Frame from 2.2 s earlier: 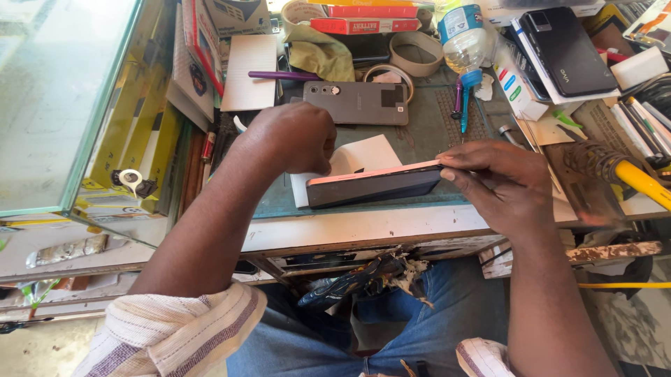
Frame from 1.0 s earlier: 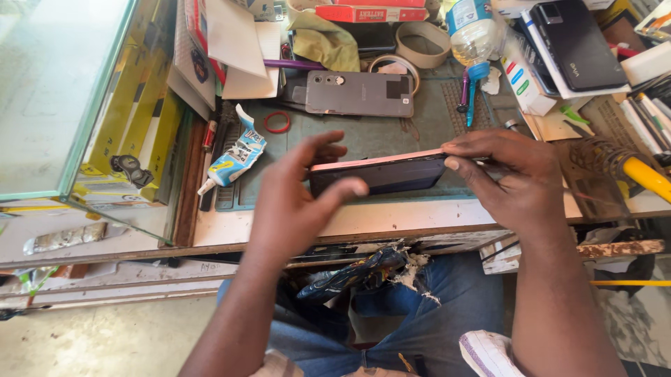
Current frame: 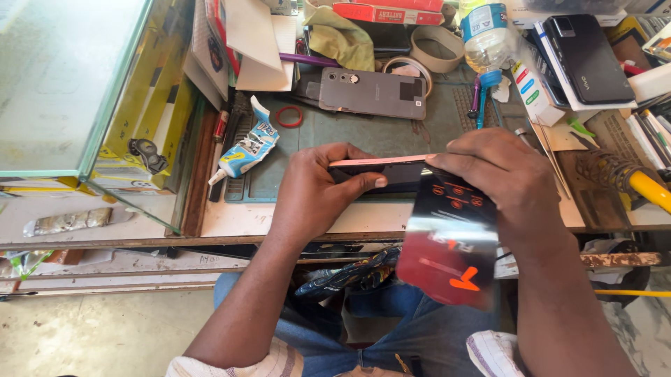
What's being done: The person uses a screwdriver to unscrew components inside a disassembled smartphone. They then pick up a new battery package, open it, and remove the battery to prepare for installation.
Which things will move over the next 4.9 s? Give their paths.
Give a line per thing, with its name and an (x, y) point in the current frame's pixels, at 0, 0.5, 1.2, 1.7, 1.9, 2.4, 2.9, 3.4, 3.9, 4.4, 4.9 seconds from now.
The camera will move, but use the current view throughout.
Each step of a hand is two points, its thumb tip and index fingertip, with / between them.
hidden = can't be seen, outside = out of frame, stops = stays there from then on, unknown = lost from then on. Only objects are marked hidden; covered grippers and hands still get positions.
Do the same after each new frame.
opened smartphone with pink frame: (386, 174) (372, 174) (355, 171) (342, 167) (340, 162) (406, 136) (412, 157) (411, 158) (387, 168) (426, 116) (422, 87)
glossy black card with orange logo: (451, 239) (413, 248) (344, 231) (319, 230) (323, 227) (562, 52) (569, 74) (528, 82) (457, 129) (455, 92) (399, 155)
left hand: (383, 179)/(375, 167) (383, 182)/(376, 170) (380, 190)/(371, 174) (378, 199)/(369, 172) (373, 196)/(364, 160) (420, 113)/(423, 68) (441, 116)/(436, 86) (433, 114)/(435, 84) (448, 107)/(448, 66) (462, 92)/(417, 81) (474, 124)/(440, 89)
right hand: (448, 181)/(436, 157) (414, 188)/(405, 161) (391, 191)/(379, 166) (371, 190)/(352, 164) (373, 184)/(354, 160) (442, 105)/(454, 97) (467, 97)/(475, 97) (472, 92)/(481, 90) (460, 105)/(476, 61) (475, 92)/(476, 58) (464, 108)/(455, 73)

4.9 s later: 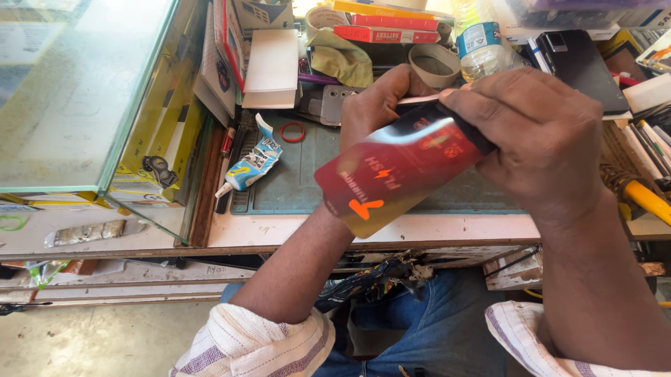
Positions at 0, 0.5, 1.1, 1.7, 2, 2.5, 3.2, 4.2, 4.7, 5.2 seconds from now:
opened smartphone with pink frame: (419, 106) (424, 114) (409, 155) (415, 161) (413, 164) (410, 171) (409, 161) (378, 120) (366, 159) (355, 153)
glossy black card with orange logo: (401, 168) (444, 147) (485, 128) (480, 132) (476, 133) (436, 155) (466, 151) (593, 60) (579, 62) (579, 71)
left hand: (469, 138)/(436, 107) (454, 139)/(406, 72) (390, 185)/(407, 127) (392, 189)/(407, 145) (392, 187)/(406, 148) (390, 183)/(399, 158) (389, 190)/(408, 140) (414, 133)/(397, 74) (375, 129)/(378, 106) (325, 120)/(359, 91)
right hand: (460, 124)/(449, 93) (484, 89)/(473, 73) (437, 171)/(445, 166) (435, 166)/(443, 159) (439, 159)/(450, 150) (446, 153)/(445, 141) (448, 153)/(444, 132) (590, 114)/(622, 95) (601, 100)/(597, 83) (390, 222)/(397, 186)

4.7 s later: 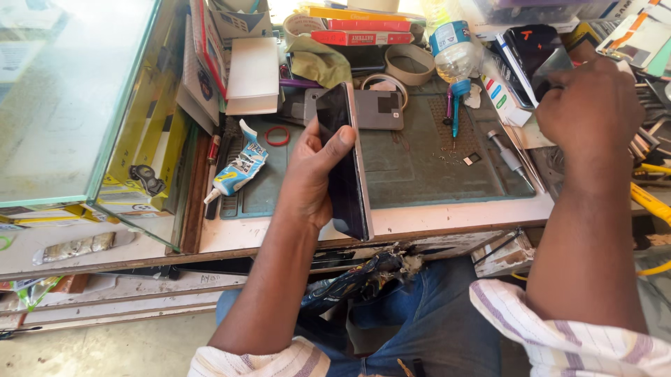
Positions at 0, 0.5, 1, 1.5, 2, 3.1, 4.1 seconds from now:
opened smartphone with pink frame: (345, 162) (333, 157) (366, 161) (364, 179) (361, 178) (372, 178) (369, 180)
left hand: (350, 133)/(352, 110) (301, 127)/(334, 97) (298, 135)/(333, 126) (331, 215)/(304, 159) (321, 212)/(310, 145) (329, 211)/(323, 151) (314, 215)/(326, 160)
right hand: (564, 92)/(558, 76) (371, 222)/(377, 186) (403, 204)/(411, 153) (407, 207)/(402, 163) (408, 207)/(395, 160) (419, 207)/(393, 143) (403, 206)/(381, 170)

